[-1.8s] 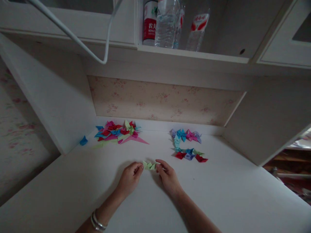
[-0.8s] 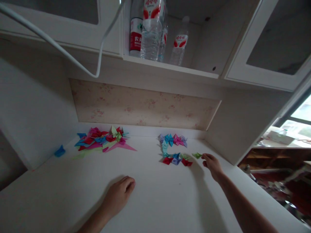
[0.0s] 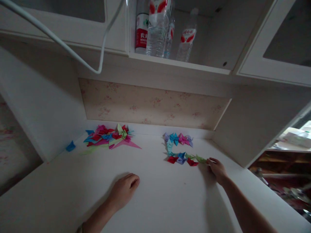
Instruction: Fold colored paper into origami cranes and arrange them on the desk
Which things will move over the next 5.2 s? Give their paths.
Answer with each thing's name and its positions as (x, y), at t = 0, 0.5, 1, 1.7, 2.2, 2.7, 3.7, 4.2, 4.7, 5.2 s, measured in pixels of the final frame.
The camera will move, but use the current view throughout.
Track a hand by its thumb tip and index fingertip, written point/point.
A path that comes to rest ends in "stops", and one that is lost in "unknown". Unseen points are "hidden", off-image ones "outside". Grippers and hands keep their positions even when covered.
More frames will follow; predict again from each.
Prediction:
light blue paper crane: (131, 132) (131, 132) (131, 132) (131, 132) (131, 132) (134, 141) (143, 167) (145, 171) (146, 174) (149, 174)
left hand: (138, 180)/(139, 185) (137, 181)/(139, 186) (137, 181)/(140, 185) (138, 180)/(140, 184) (134, 139)/(135, 139) (139, 134)/(137, 133) (139, 167)/(135, 164) (142, 169)/(137, 170) (143, 170)/(135, 173) (145, 173)/(147, 172)
right hand: (206, 159)/(208, 158) (195, 158)/(197, 156) (149, 178)/(146, 180) (150, 180)/(147, 182) (150, 180)/(147, 182) (151, 178)/(147, 181) (153, 165)/(148, 165) (151, 172)/(149, 172) (148, 176)/(145, 173) (152, 175)/(149, 172)

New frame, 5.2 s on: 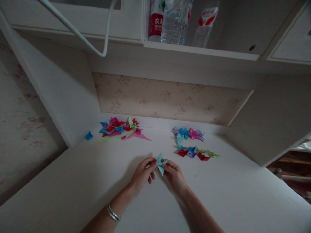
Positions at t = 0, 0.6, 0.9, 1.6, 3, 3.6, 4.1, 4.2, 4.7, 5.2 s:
light blue paper crane: (160, 164) (160, 166) (159, 167) (170, 158) (167, 153) (189, 138) (185, 139) (185, 139) (183, 138) (182, 139)
left hand: (158, 163)/(158, 162) (157, 163)/(156, 159) (158, 163)/(158, 161) (164, 144)/(164, 147) (170, 146)/(170, 149) (192, 135)/(191, 135) (187, 136)/(187, 136) (188, 136)/(187, 137) (189, 130)/(185, 133) (150, 153)/(143, 160)
right hand: (164, 165)/(161, 162) (162, 163)/(157, 162) (162, 163)/(157, 162) (175, 155)/(171, 155) (178, 152)/(174, 150) (179, 151)/(172, 152) (173, 151)/(168, 153) (172, 151)/(168, 153) (172, 152)/(168, 155) (168, 156)/(165, 160)

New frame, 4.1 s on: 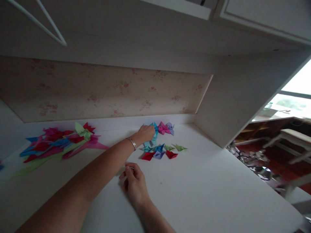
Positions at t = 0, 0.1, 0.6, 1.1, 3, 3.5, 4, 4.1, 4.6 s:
light green paper crane: (83, 132) (83, 132) (83, 132) (83, 132) (63, 133) (80, 160) (108, 170) (106, 172) (94, 180)
left hand: (152, 135)/(152, 134) (152, 135)/(152, 135) (150, 129)/(148, 132) (86, 181)/(72, 197) (73, 197)/(58, 219) (69, 198)/(58, 219) (88, 193)/(94, 193) (95, 190)/(102, 185) (83, 194)/(93, 188)
right hand: (128, 164)/(124, 166) (126, 165)/(123, 167) (126, 166)/(123, 169) (117, 176)/(117, 179) (49, 140)/(60, 133) (73, 163)/(79, 157) (103, 178)/(108, 174) (100, 181)/(105, 176) (88, 189)/(91, 188)

